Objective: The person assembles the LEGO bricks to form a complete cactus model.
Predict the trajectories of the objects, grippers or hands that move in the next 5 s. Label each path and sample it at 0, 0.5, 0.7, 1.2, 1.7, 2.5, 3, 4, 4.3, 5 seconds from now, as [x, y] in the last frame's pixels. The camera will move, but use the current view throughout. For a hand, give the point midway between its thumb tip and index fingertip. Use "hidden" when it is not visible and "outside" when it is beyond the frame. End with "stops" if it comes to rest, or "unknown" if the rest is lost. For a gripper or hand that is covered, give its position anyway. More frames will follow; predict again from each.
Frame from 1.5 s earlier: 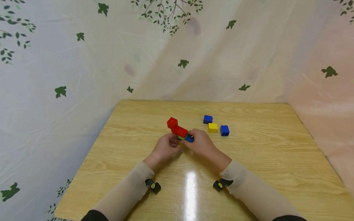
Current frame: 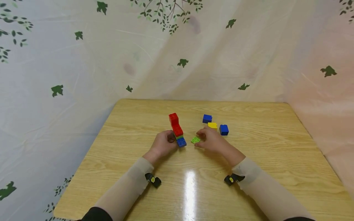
lime green LEGO piece: [195, 141] [195, 141] [195, 141] [195, 139] [193, 139] [187, 141] [184, 143] [182, 144] stops
right hand: [196, 139] [195, 141] [196, 142] [196, 141] [194, 141] [188, 142] [186, 144] [183, 145] stops

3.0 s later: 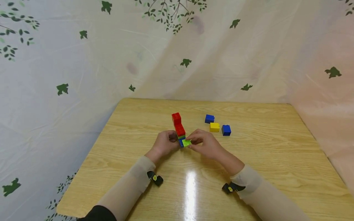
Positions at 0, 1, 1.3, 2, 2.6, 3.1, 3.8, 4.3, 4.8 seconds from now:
right hand: [188, 143] [186, 145] [185, 145] [186, 145] [187, 145] [196, 140] [221, 124] [228, 124] [229, 128]

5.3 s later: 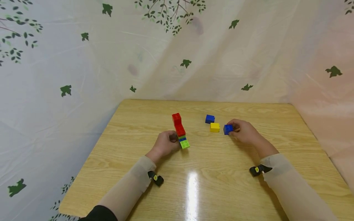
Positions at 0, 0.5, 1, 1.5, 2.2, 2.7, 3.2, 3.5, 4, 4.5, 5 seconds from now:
blue LEGO brick: [228, 129] [229, 130] [228, 130] [224, 129] [215, 130] [204, 135] [200, 137] [197, 138] [191, 141] [187, 144] [186, 145]
right hand: [229, 129] [229, 130] [229, 130] [224, 129] [215, 130] [206, 133] [201, 137] [197, 137] [192, 140] [188, 143] [186, 144]

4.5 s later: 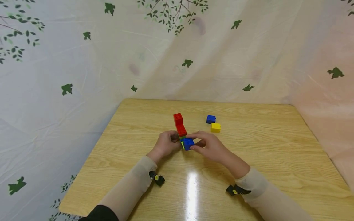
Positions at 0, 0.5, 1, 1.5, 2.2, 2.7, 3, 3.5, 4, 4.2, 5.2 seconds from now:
right hand: [189, 143] [187, 144] [187, 144] [188, 144] [196, 141] [208, 131] [214, 127] [218, 127] stops

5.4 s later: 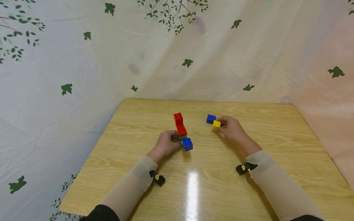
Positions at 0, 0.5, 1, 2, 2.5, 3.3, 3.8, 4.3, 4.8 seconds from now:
yellow LEGO brick: [216, 125] [212, 121] [206, 120] [195, 124] [189, 125] [182, 126] stops
right hand: [217, 125] [212, 121] [206, 121] [194, 123] [189, 124] [183, 125] stops

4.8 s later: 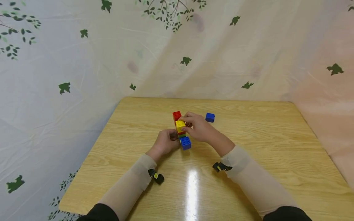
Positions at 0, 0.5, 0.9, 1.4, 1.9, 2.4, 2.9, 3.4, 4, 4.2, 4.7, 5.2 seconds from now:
right hand: [181, 124] [181, 124] [181, 124] [181, 124] [183, 124] [199, 118] [210, 115] [213, 117] stops

